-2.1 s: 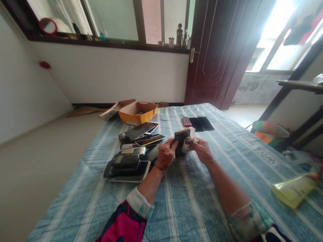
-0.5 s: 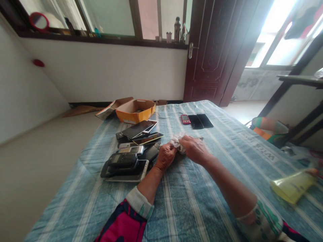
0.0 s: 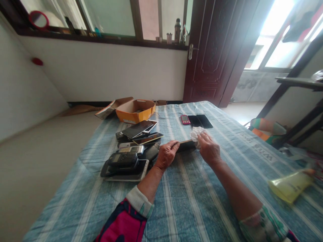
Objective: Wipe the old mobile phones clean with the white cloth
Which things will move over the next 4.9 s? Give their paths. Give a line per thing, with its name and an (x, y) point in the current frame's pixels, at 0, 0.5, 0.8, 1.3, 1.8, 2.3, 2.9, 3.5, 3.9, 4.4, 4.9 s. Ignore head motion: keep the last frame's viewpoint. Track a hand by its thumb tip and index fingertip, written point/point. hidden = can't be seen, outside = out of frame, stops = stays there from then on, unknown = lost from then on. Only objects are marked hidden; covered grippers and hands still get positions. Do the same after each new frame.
white cloth: (197, 134) (185, 139) (194, 137) (200, 138) (200, 141) (200, 143) (201, 142) (194, 137) (180, 143) (193, 137) (183, 141)
right hand: (202, 142)/(195, 136) (192, 144)/(184, 141) (201, 142)/(193, 139) (204, 140)/(199, 140) (203, 141)/(200, 145) (204, 145)/(201, 147) (205, 142)/(201, 143) (200, 140)/(195, 139) (188, 144)/(183, 146) (199, 140)/(195, 141) (189, 143)/(186, 144)

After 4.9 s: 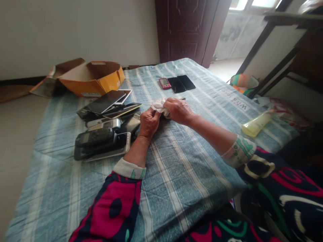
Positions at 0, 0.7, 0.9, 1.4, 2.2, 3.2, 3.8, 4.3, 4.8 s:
white cloth: (160, 107) (163, 109) (168, 107) (183, 101) (170, 90) (159, 111) (158, 111) (175, 102) (161, 107)
right hand: (168, 108)/(166, 110) (168, 108)/(166, 109) (171, 106)/(171, 107) (187, 101)/(184, 104) (179, 94)/(174, 96) (167, 112)/(164, 118) (166, 111)/(160, 114) (182, 103)/(177, 105) (170, 109)/(166, 111)

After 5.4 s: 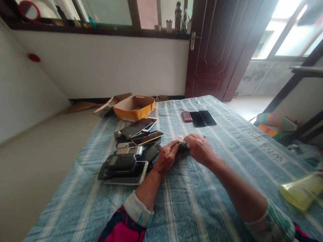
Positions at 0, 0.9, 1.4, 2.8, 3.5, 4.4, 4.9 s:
white cloth: (183, 141) (179, 142) (176, 145) (190, 141) (181, 142) (182, 142) (194, 138)
left hand: (178, 145)/(181, 143) (178, 148)/(181, 148) (178, 148)/(180, 153) (178, 148)/(182, 146) stops
right hand: (191, 144)/(186, 145) (187, 146)/(182, 146) (182, 148)/(178, 149) (197, 144)/(192, 146) (191, 145)/(187, 146) (191, 144)/(187, 146) (200, 141)/(195, 143)

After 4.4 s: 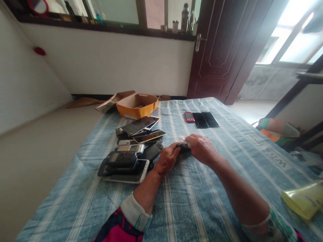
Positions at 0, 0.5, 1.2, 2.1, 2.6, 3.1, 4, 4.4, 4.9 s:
white cloth: (184, 143) (196, 139) (205, 137) (205, 137) (207, 136) (208, 133) (211, 142) (209, 141) (213, 135)
right hand: (193, 145)/(189, 146) (202, 142)/(198, 144) (211, 139)/(206, 142) (210, 139)/(206, 142) (209, 138)/(209, 142) (206, 138)/(208, 140) (206, 142)/(208, 142) (203, 143)/(205, 140) (208, 138)/(208, 135)

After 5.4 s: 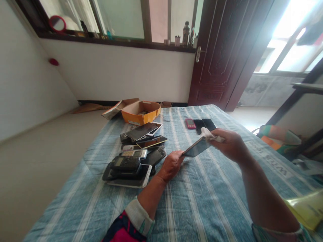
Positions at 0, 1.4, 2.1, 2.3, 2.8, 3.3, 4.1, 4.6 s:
black-screened smartphone with gold edge: (196, 147) (191, 149) (193, 149) (193, 148) (191, 150) (191, 149) (187, 145) (188, 146)
white cloth: (209, 135) (194, 142) (197, 139) (200, 138) (195, 139) (202, 137) (199, 141) (199, 139)
left hand: (185, 157)/(188, 155) (191, 145)/(194, 139) (190, 145)/(192, 142) (189, 144)/(192, 142) (189, 144)/(192, 142) (188, 142)/(190, 140) (181, 138)/(183, 138) (182, 138)/(183, 137)
right hand: (209, 140)/(209, 141) (198, 143)/(194, 147) (202, 142)/(199, 145) (204, 140)/(201, 143) (199, 141)/(194, 143) (201, 138)/(200, 139) (193, 145)/(196, 146) (194, 142)/(195, 143)

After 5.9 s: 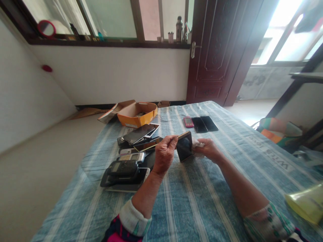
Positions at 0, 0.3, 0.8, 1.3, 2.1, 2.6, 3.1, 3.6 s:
black-screened smartphone with gold edge: (184, 147) (183, 146) (189, 145) (194, 149) stops
white cloth: (196, 145) (197, 144) (202, 141) (203, 142) (197, 143) (194, 145) (181, 148) (180, 147)
left hand: (177, 139)/(179, 138) (176, 139)/(178, 138) (177, 141)/(179, 139) (182, 146)/(182, 144) (180, 144)/(180, 151) (180, 147)/(182, 152) stops
right hand: (191, 149)/(194, 149) (191, 150)/(193, 147) (198, 145)/(202, 146) (205, 145)/(205, 148) (203, 147)/(201, 151) (203, 148)/(200, 151) (189, 151)/(185, 153) (188, 151)/(183, 153)

